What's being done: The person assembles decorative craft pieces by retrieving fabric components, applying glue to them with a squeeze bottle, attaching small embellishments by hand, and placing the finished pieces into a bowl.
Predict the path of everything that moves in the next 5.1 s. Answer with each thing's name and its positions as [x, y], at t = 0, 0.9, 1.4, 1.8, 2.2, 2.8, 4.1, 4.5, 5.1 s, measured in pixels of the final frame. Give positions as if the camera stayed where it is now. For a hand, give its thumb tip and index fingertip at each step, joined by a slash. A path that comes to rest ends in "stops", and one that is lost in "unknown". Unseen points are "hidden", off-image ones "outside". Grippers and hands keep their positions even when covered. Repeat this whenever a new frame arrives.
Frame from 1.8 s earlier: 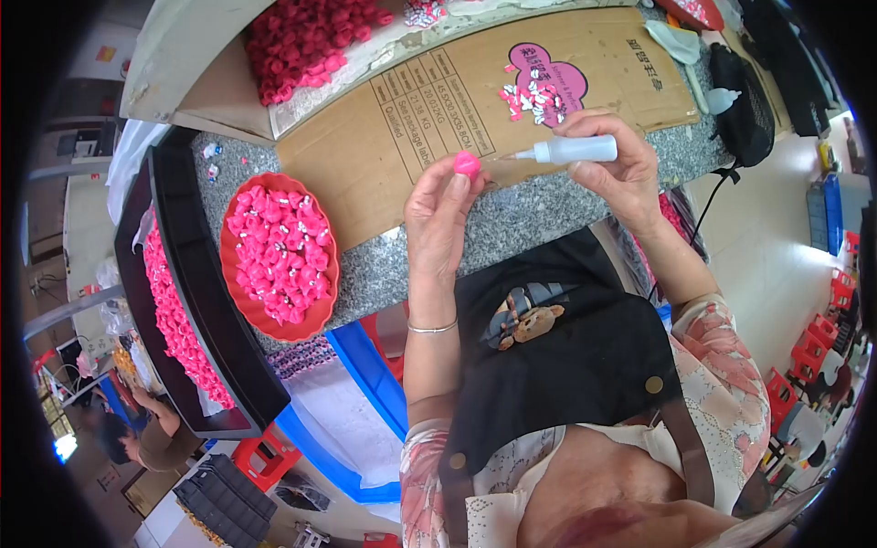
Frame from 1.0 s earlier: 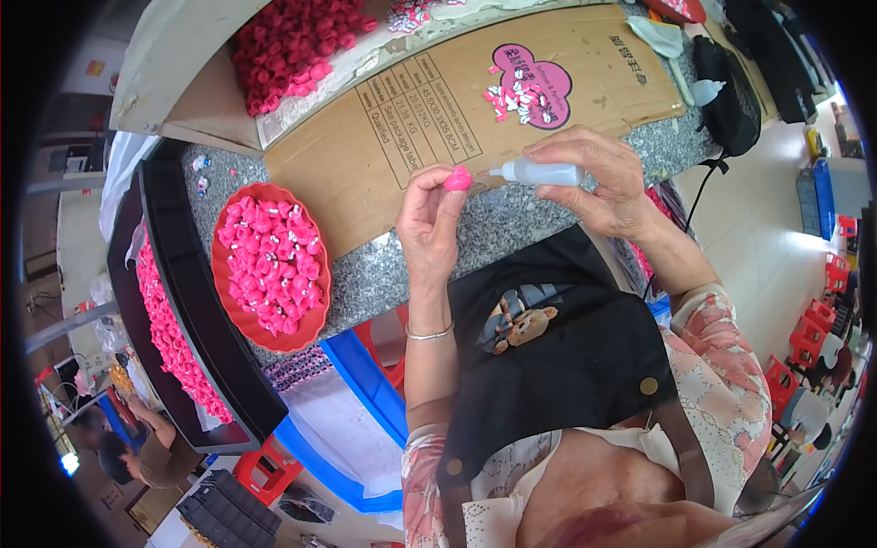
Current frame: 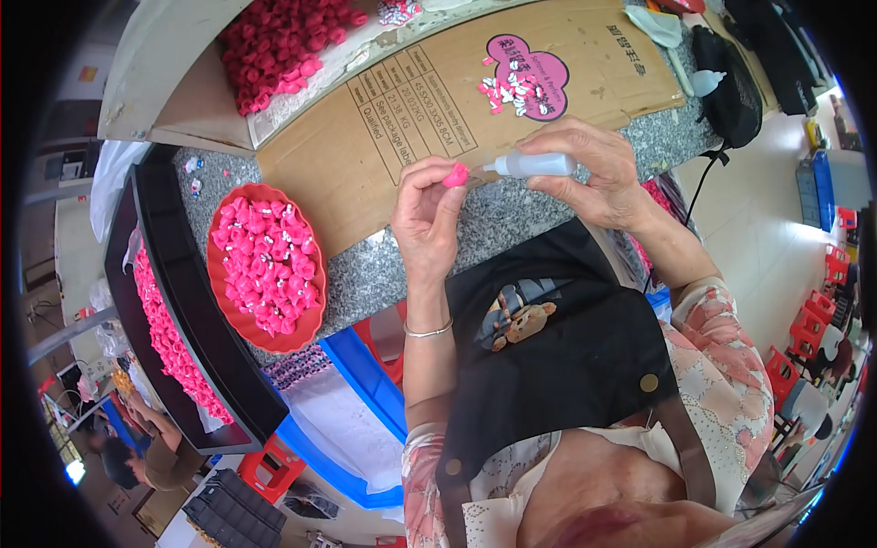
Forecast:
translucent glue squeeze bottle: [534, 164] [526, 160] [525, 161] [530, 158] [645, 82] stops
small pink craft piece: [456, 175] [456, 174] [456, 176] [460, 177] [457, 174] [464, 167] [491, 189] [486, 208] [487, 197]
left hand: [462, 184]/[453, 171] [462, 187]/[450, 168] [460, 189]/[451, 172] [464, 189]/[454, 171] [460, 185]/[450, 171] [466, 180]/[457, 164] [495, 196]/[494, 181] [488, 217]/[484, 196] [486, 205]/[479, 192]
right hand: [533, 182]/[527, 152] [525, 175]/[520, 148] [524, 178]/[519, 152] [527, 174]/[523, 152] [631, 88]/[634, 70] [552, 113]/[557, 105] [508, 188]/[502, 180] [508, 211]/[502, 203] [500, 193]/[496, 201]

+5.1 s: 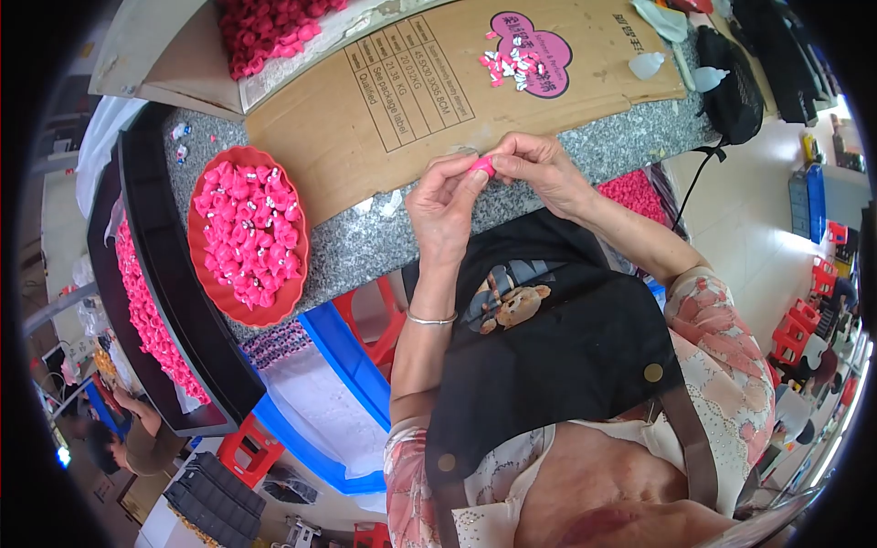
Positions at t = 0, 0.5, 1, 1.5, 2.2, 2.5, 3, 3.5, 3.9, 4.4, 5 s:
translucent glue squeeze bottle: [645, 64] [645, 64] [645, 64] [645, 64] [648, 65] [670, 83] [519, 113] [597, 128] [573, 145] [557, 149] [551, 146]
small pink craft piece: hidden hidden hidden hidden hidden hidden [473, 133] [452, 148] [458, 149] stops
left hand: [482, 175]/[475, 160] [488, 166]/[481, 158] [487, 173]/[483, 164] [469, 170]/[466, 151] [297, 44]/[292, 30] [301, 39]/[297, 19] [478, 148]/[468, 111] [451, 163]/[442, 137] [462, 163]/[452, 141] [468, 163]/[459, 147] [472, 163]/[463, 148]
right hand: [498, 161]/[493, 170] [498, 154]/[492, 158] [499, 161]/[491, 163] [520, 152]/[504, 162] [631, 60]/[646, 47] [655, 78]/[662, 61] [534, 100]/[484, 72] [582, 151]/[590, 103] [573, 167]/[574, 126] [553, 169]/[558, 134] [548, 162]/[550, 133]

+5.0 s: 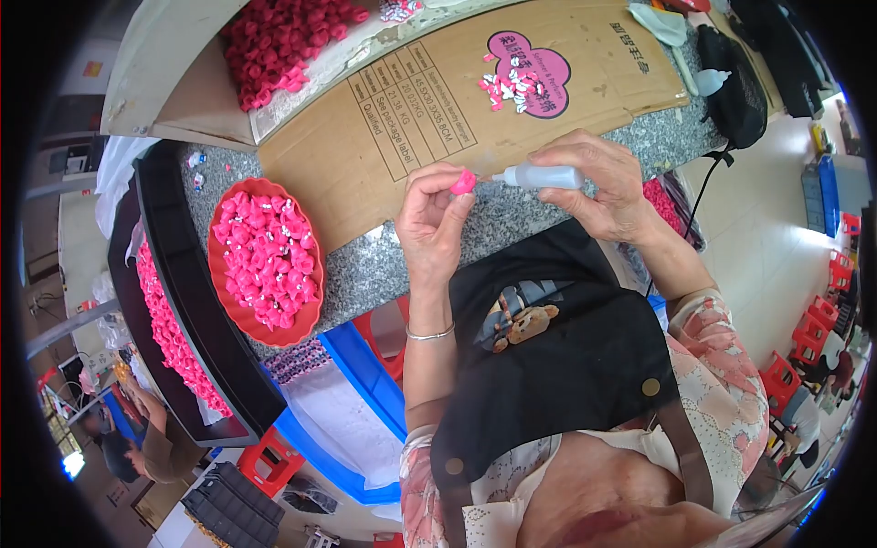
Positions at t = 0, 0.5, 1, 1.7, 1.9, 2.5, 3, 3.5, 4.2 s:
translucent glue squeeze bottle: [543, 177] [541, 173] [537, 173] [538, 168] [589, 130] [643, 74] stops
small pink craft piece: [463, 182] [466, 178] [468, 180] [469, 181] [459, 178] [449, 176] [438, 189] [472, 188] [474, 191]
left hand: [471, 193]/[461, 179] [471, 191]/[460, 175] [471, 193]/[464, 177] [473, 193]/[464, 176] [462, 190]/[453, 173] [450, 189]/[442, 174] [442, 200]/[430, 186] [475, 202]/[469, 184] [482, 198]/[479, 182]
right hand: [541, 192]/[541, 164] [541, 189]/[538, 160] [537, 190]/[535, 161] [538, 182]/[537, 156] [592, 150]/[589, 115] [634, 104]/[639, 89] [550, 97]/[544, 90] [511, 176]/[501, 170] [498, 197]/[483, 184]

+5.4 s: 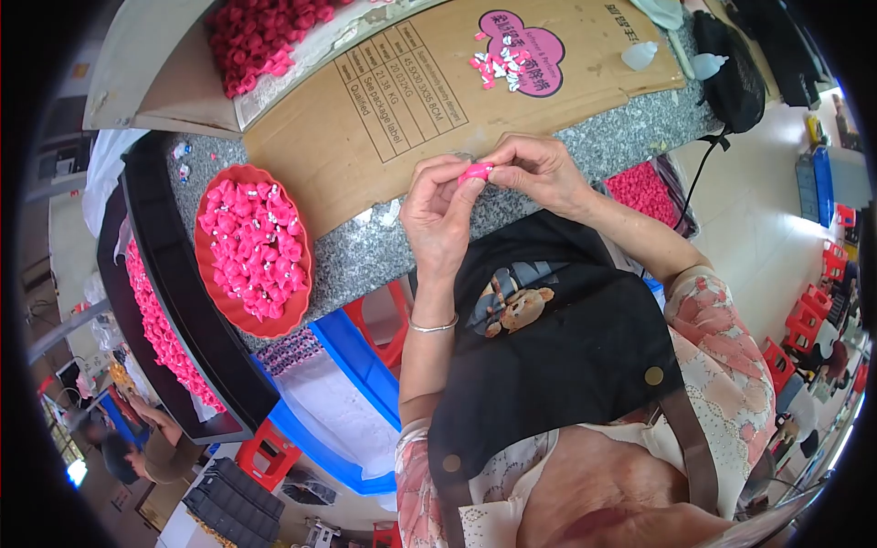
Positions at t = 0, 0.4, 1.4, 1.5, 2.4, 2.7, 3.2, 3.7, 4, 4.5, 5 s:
translucent glue squeeze bottle: [639, 55] [639, 55] [639, 55] [639, 55] [639, 55] [639, 55] [639, 55] [634, 54] [658, 79] [560, 151] [543, 163]
small pink craft piece: hidden hidden hidden hidden hidden hidden hidden hidden [272, 62] [432, 114] [443, 199]
left hand: [480, 181]/[468, 166] [483, 178]/[473, 163] [481, 177]/[472, 169] [482, 178]/[473, 170] [387, 267]/[381, 270] [499, 257]/[495, 255] [422, 202]/[416, 193] [307, 98]/[300, 102] [288, 54]/[261, 73] [413, 124]/[404, 100] [440, 210]/[438, 191]

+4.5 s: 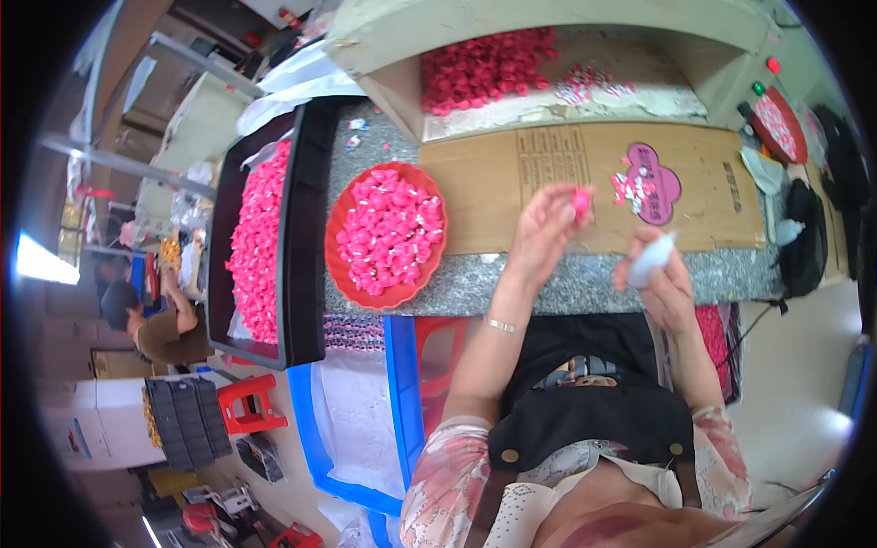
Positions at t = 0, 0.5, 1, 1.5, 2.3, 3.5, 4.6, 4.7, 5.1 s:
translucent glue squeeze bottle: [651, 259] [637, 265] [625, 258] [621, 258] [614, 258] [614, 255] [729, 211] stops
small pink craft piece: [581, 204] [561, 267] [559, 250] [558, 248] [561, 251] [562, 251] [567, 244] [569, 244] [562, 247]
left hand: [567, 205]/[566, 186] [556, 273]/[560, 260] [557, 259]/[558, 245] [559, 256]/[558, 245] [564, 260]/[561, 246] [564, 262]/[563, 246] [564, 252]/[563, 237] [567, 254]/[566, 239] [561, 257]/[559, 244]
right hand: [657, 271]/[634, 229] [634, 280]/[639, 248] [619, 271]/[630, 245] unknown

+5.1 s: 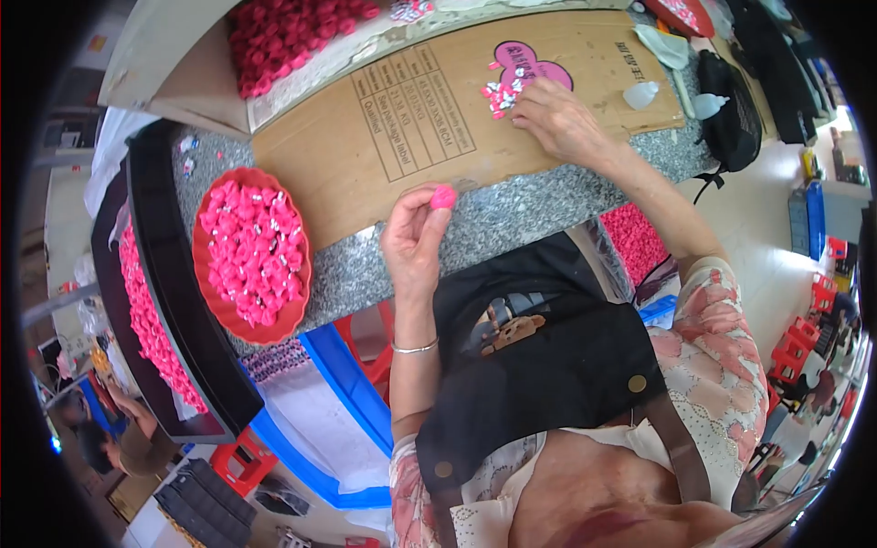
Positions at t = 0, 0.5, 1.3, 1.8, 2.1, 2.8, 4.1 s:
small pink craft piece: [443, 197] [472, 210] [477, 225] [472, 222] [473, 216] [477, 213] hidden
left hand: [445, 210]/[438, 195] [475, 218]/[474, 203] [481, 236]/[478, 216] [476, 229]/[473, 214] [477, 223]/[471, 209] [482, 219]/[477, 206] [347, 30]/[331, 23]
right hand: [521, 122]/[519, 113] [492, 205]/[485, 203] [496, 222]/[480, 212] [488, 226]/[482, 219] [489, 217]/[483, 215] [492, 215]/[490, 214] [640, 103]/[647, 89]

